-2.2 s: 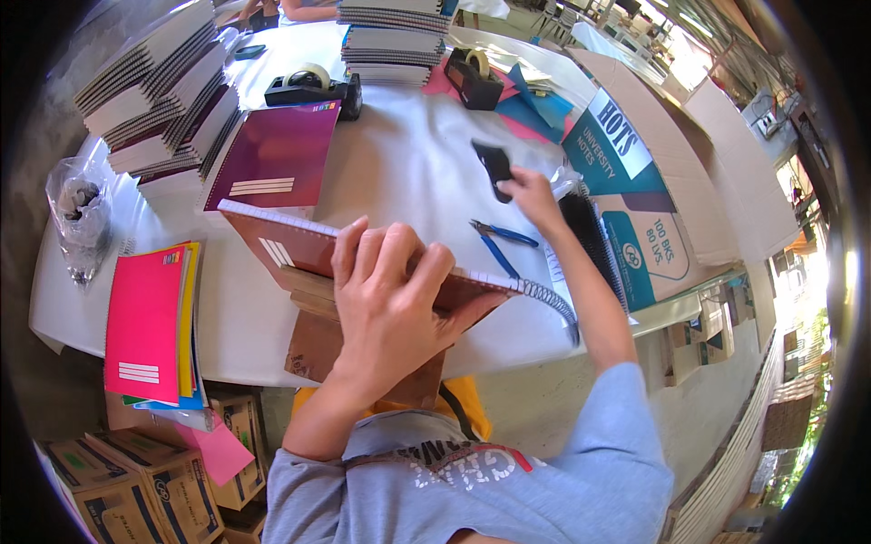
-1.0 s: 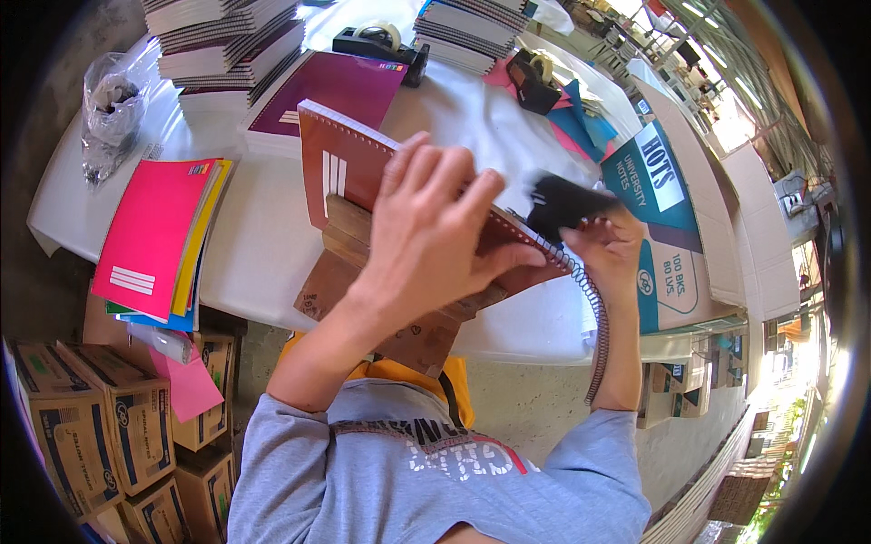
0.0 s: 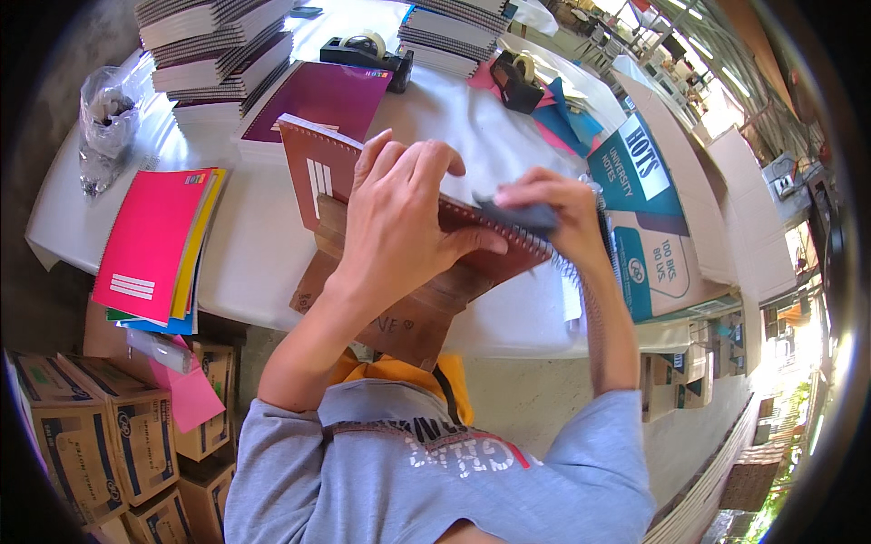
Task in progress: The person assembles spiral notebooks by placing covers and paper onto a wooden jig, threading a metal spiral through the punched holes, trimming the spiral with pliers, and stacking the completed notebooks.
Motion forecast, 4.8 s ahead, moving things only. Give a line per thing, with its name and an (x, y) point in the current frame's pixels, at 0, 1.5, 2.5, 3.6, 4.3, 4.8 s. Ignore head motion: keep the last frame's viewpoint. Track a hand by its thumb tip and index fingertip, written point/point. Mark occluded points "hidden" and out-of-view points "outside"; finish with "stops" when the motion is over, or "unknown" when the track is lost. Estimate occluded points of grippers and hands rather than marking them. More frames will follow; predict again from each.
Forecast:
brown notebook: (401, 220) (430, 213) (427, 214) (412, 187) (371, 197) (372, 196)
black rubber pad: (520, 215) (495, 185) (422, 118) (484, 153) stops
blue-handled pliers: hidden hidden hidden hidden (541, 247) (456, 334)
metal spiral coil: (561, 261) (495, 225) (445, 187) (436, 144) (452, 229) (455, 227)
left hand: (485, 246)/(451, 181) (395, 174)/(313, 120) (384, 178)/(318, 126) (293, 81)/(298, 93) (410, 278)/(415, 256) (393, 294)/(428, 265)
right hand: (522, 216)/(514, 203) (475, 192)/(458, 177) (419, 130)/(391, 103) (505, 179)/(500, 143) (527, 263)/(543, 237) (435, 352)/(446, 310)

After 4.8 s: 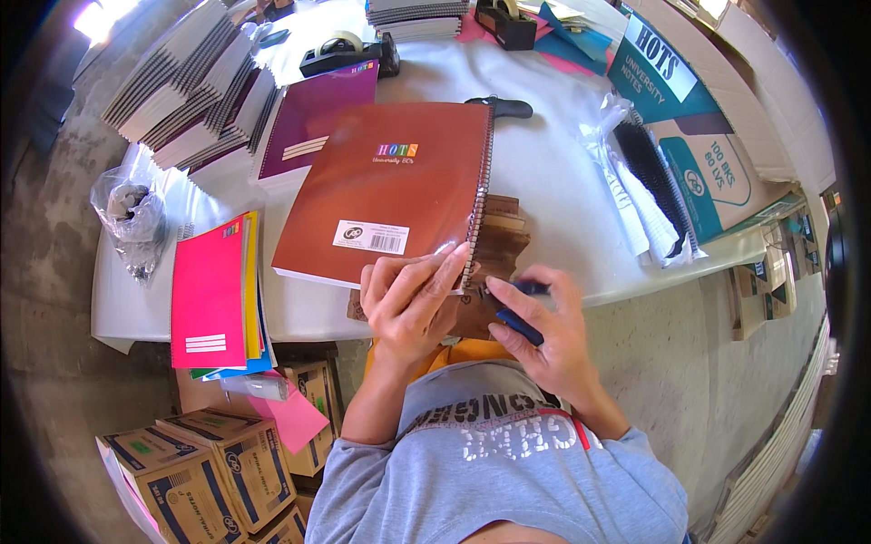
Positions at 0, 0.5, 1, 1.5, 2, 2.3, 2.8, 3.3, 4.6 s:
brown notebook: (392, 190) (320, 165) (206, 298) (196, 300) stops
purple notebook: (313, 117) (313, 117) (313, 117) (320, 119) (337, 114) (326, 116) (314, 116) (317, 117) (321, 112)
blue-handled pliers: (512, 306) (588, 262) (556, 166) hidden hidden hidden hidden hidden hidden
metal spiral coil: (482, 194) (310, 143) (167, 308) stops
left hand: (439, 282)/(460, 246) (229, 252)/(208, 253) (172, 361)/(147, 369) (274, 152)/(263, 164) (327, 179)/(295, 157) (326, 179)/(287, 156) unknown
right hand: (496, 329)/(494, 285) (608, 274)/(580, 228) (547, 177)/(556, 154) (375, 86)/(387, 105) (397, 94)/(396, 95) (383, 92)/(386, 78) (361, 110)/(350, 87) (364, 107)/(361, 83) (350, 88)/(361, 73)

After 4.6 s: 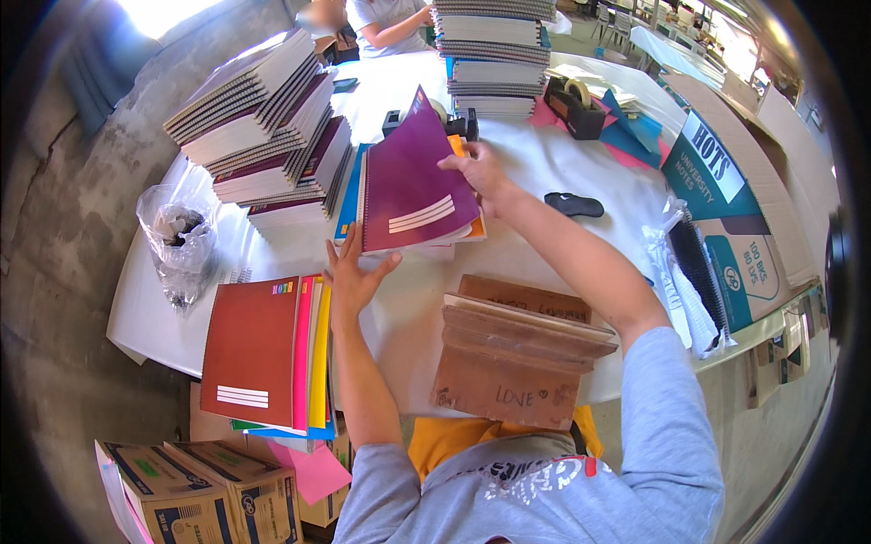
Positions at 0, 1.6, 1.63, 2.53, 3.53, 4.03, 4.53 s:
purple notebook: (415, 186) (545, 231) (537, 223) (497, 278) (523, 290) (521, 297) (525, 297)
metal spiral coil: hidden hidden hidden hidden (696, 229) (688, 287) (671, 299)
left hand: (402, 260)/(356, 224) (421, 310)/(405, 288) (420, 303)/(404, 283) (417, 324)/(402, 296) (634, 305)/(606, 286) (634, 314)/(601, 299) (645, 325)/(603, 300)
right hand: (445, 166)/(454, 150) (632, 315)/(649, 275) (632, 304)/(649, 264) (686, 245)/(687, 234) (702, 223)/(697, 187) (663, 297)/(661, 281) (658, 316)/(661, 302)

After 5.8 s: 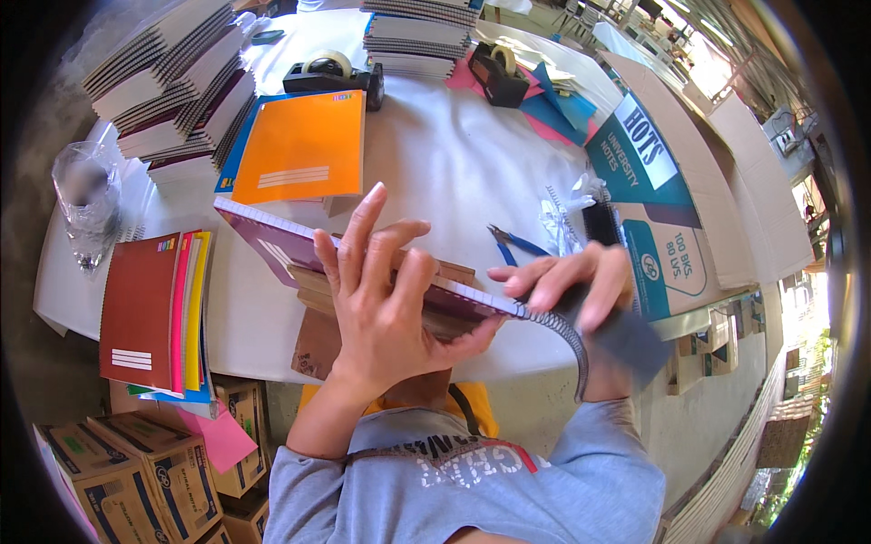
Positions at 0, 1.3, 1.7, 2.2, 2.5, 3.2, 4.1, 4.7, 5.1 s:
purple notebook: (347, 269) (334, 262) (332, 260) (399, 266) (399, 268) (389, 263) (383, 277) (200, 152) (359, 246)
black rubber pad: (615, 330) (543, 311) (565, 317) (463, 203) (492, 169) (443, 171) (257, 227) (477, 164) (477, 164)
blue-handled pliers: (510, 243) (510, 243) (510, 243) (510, 243) hidden hidden hidden (509, 236) (527, 249)
metal spiral coil: (566, 333) (579, 335) (511, 301) (541, 252) (515, 258) (444, 243) (402, 262) (111, 75) (453, 282)
left hand: (487, 303)/(430, 279) (495, 317)/(433, 283) (488, 311)/(415, 205) (406, 249)/(326, 202) (406, 251)/(326, 204) (371, 236)/(284, 198) (333, 237)/(249, 186) (56, 182)/(64, 182) (423, 338)/(416, 325)
right hand: (604, 279)/(569, 262) (535, 269)/(532, 287) (502, 251)/(488, 250) (477, 204)/(451, 196) (455, 187)/(429, 172) (409, 172)/(375, 142) (295, 205)/(254, 193) (486, 258)/(518, 219) (524, 270)/(534, 250)

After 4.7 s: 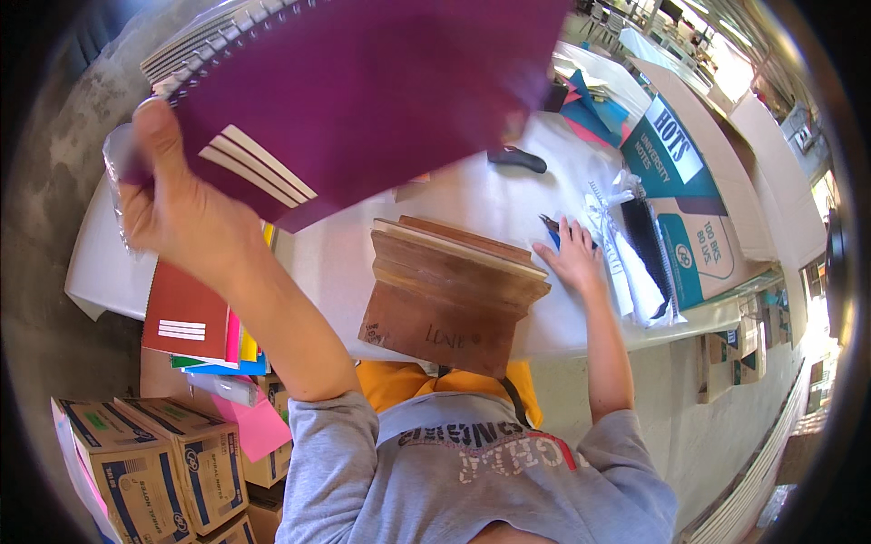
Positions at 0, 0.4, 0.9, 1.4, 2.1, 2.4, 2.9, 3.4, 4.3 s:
purple notebook: (361, 95) (440, 216) (444, 226) (446, 223) (244, 191) (214, 275) stops
orange notebook: (376, 134) (376, 134) (376, 134) (376, 134) (376, 134) (376, 134) (388, 135) (383, 97) (435, 329)
blue-handled pliers: (555, 231) (575, 244) (535, 350) (524, 357) (602, 274) (567, 229) hidden hidden (584, 237)
metal spiral coil: (259, 20) (525, 249) (530, 245) (533, 237) (141, 212) (160, 265) stops
left hand: (174, 103)/(174, 111) (498, 300)/(495, 284) (479, 313)/(514, 276) (475, 314)/(514, 279) (151, 269)/(139, 262) (160, 311)/(143, 313) (360, 165)/(324, 160) (331, 178)/(289, 169) (368, 318)/(337, 292)
right hand: (538, 248)/(565, 213) (572, 259)/(581, 240) (512, 360)/(532, 321) (503, 360)/(519, 324) (602, 277)/(602, 254) (562, 232)/(569, 215) (436, 131)/(435, 142) (460, 113)/(476, 77) (520, 343)/(524, 323)

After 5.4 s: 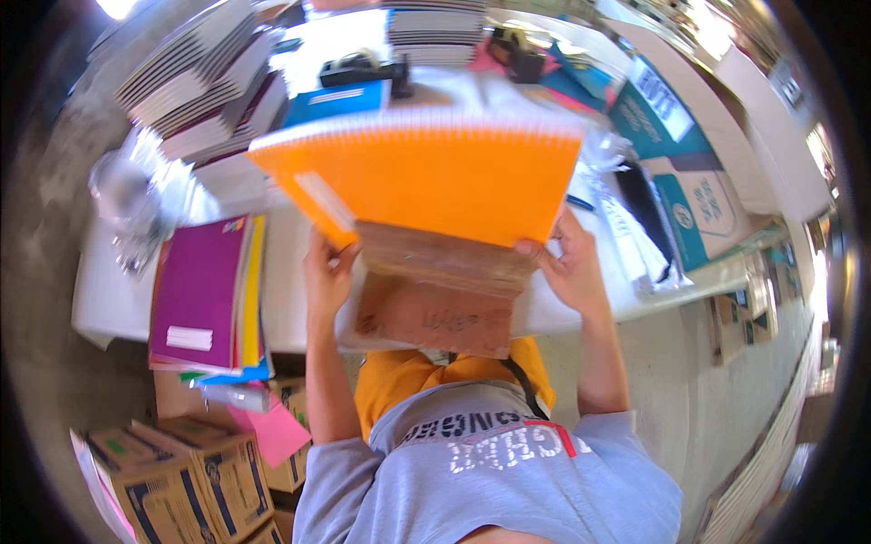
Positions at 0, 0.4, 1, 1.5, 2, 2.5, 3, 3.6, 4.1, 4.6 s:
orange notebook: (429, 184) (429, 208) (417, 210) (412, 212) (422, 200) (424, 230) (400, 232) (418, 230) (408, 227) (406, 229)
black rubber pad: (501, 135) (501, 135) (501, 135) (501, 135) (501, 135) (501, 135) (494, 132) (572, 205) (585, 195) (555, 201)
metal spiral coil: hidden (592, 170) (614, 186) (595, 227) (593, 224) (607, 229) (601, 230) (598, 224) (597, 234) (604, 236)
left hand: (352, 243)/(336, 220) (338, 240)/(299, 221) (550, 221)/(522, 190) (552, 220)/(523, 199) (567, 209)/(526, 176) (531, 229)/(491, 217) (524, 248)/(468, 241) (549, 236)/(491, 222) (542, 231)/(487, 224) (539, 239)/(485, 227)
right hand: (528, 234)/(537, 209) (594, 176)/(605, 158) (612, 188)/(592, 149) (573, 212)/(569, 194) (574, 197)/(563, 190) (577, 216)/(564, 203) (519, 142)/(500, 123) (594, 212)/(564, 215) (594, 206)/(579, 209) (563, 211)/(539, 197)

